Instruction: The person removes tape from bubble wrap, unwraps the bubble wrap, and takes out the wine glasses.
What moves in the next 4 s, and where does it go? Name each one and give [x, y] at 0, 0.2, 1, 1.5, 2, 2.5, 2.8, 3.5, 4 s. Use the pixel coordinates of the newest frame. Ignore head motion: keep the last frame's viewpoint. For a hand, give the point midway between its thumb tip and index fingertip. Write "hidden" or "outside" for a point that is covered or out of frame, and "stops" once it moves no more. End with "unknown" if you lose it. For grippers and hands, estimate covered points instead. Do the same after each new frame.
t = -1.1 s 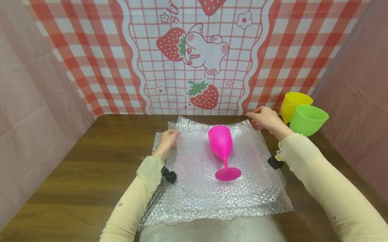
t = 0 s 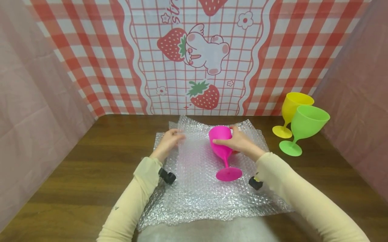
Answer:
pink plastic wine glass: [223, 149] [223, 149] [228, 145] [235, 144] [240, 148] [251, 147] [260, 142] [303, 132] [316, 142]
right hand: [225, 133] [225, 132] [233, 127] [242, 126] [248, 129] [259, 130] [273, 127] [317, 120] [327, 134]

